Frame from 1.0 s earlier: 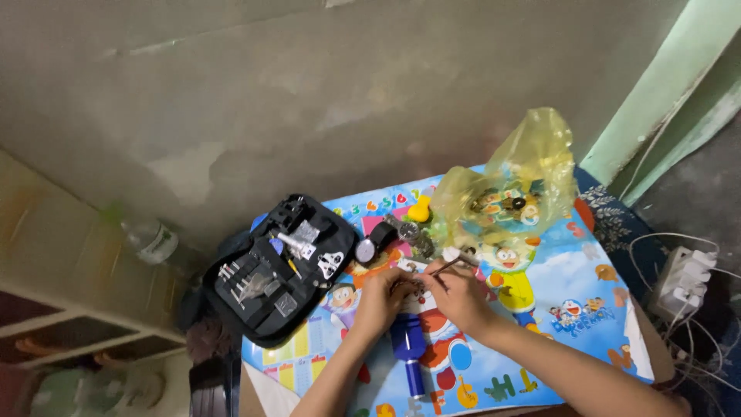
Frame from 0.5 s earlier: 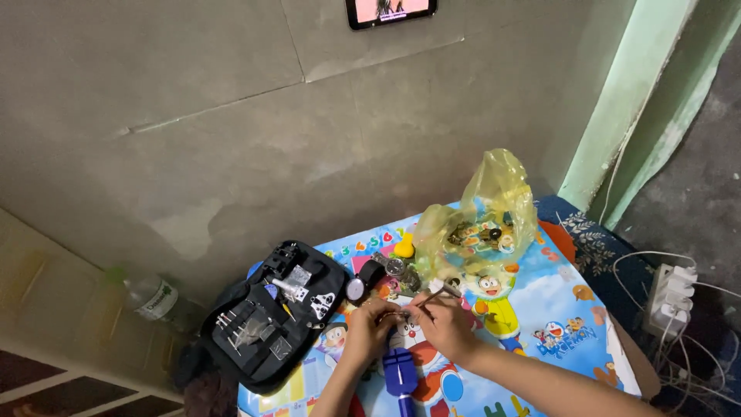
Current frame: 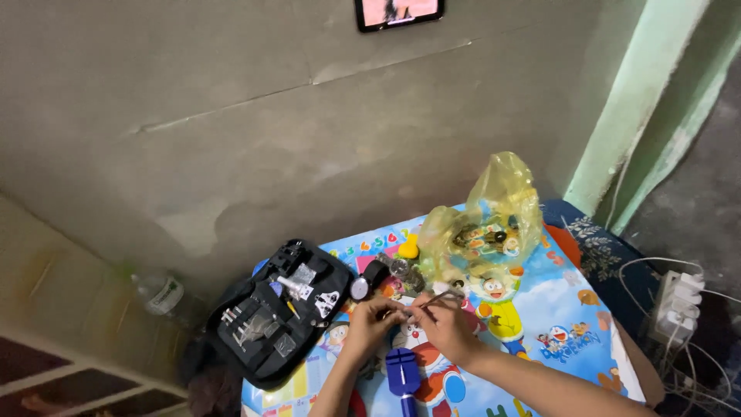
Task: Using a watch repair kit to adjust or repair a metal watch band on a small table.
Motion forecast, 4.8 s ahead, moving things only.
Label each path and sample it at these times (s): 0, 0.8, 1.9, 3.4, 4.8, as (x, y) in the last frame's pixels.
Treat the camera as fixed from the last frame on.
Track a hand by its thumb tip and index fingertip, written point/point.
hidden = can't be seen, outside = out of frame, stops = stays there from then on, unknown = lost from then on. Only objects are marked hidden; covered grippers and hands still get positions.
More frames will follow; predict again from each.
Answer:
gold metal-band watch: (402, 315) (397, 299) (409, 318) stops
thin metal pin tool: (433, 299) (449, 274) (466, 282) stops
left hand: (404, 313)/(406, 312) (397, 307)/(396, 300) (405, 309)/(405, 304) (409, 314)/(414, 309) (411, 314)/(404, 315)
right hand: (412, 309)/(410, 313) (470, 284)/(466, 281) (412, 318)/(411, 308) (417, 313)/(417, 315) (413, 322)/(407, 305)

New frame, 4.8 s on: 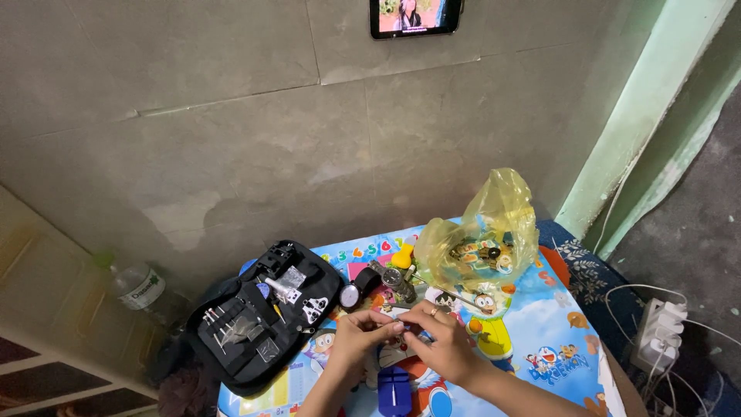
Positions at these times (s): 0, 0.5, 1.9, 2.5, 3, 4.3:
gold metal-band watch: (404, 331) (402, 331) (399, 332) (397, 335) (397, 337) (389, 333)
left hand: (402, 325)/(396, 326) (402, 328)/(402, 329) (397, 336)/(400, 331) stops
right hand: (404, 333)/(399, 315) (405, 330)/(395, 315) (409, 337)/(400, 316) (404, 348)/(400, 322) (407, 346)/(401, 323) (406, 335)/(402, 321)

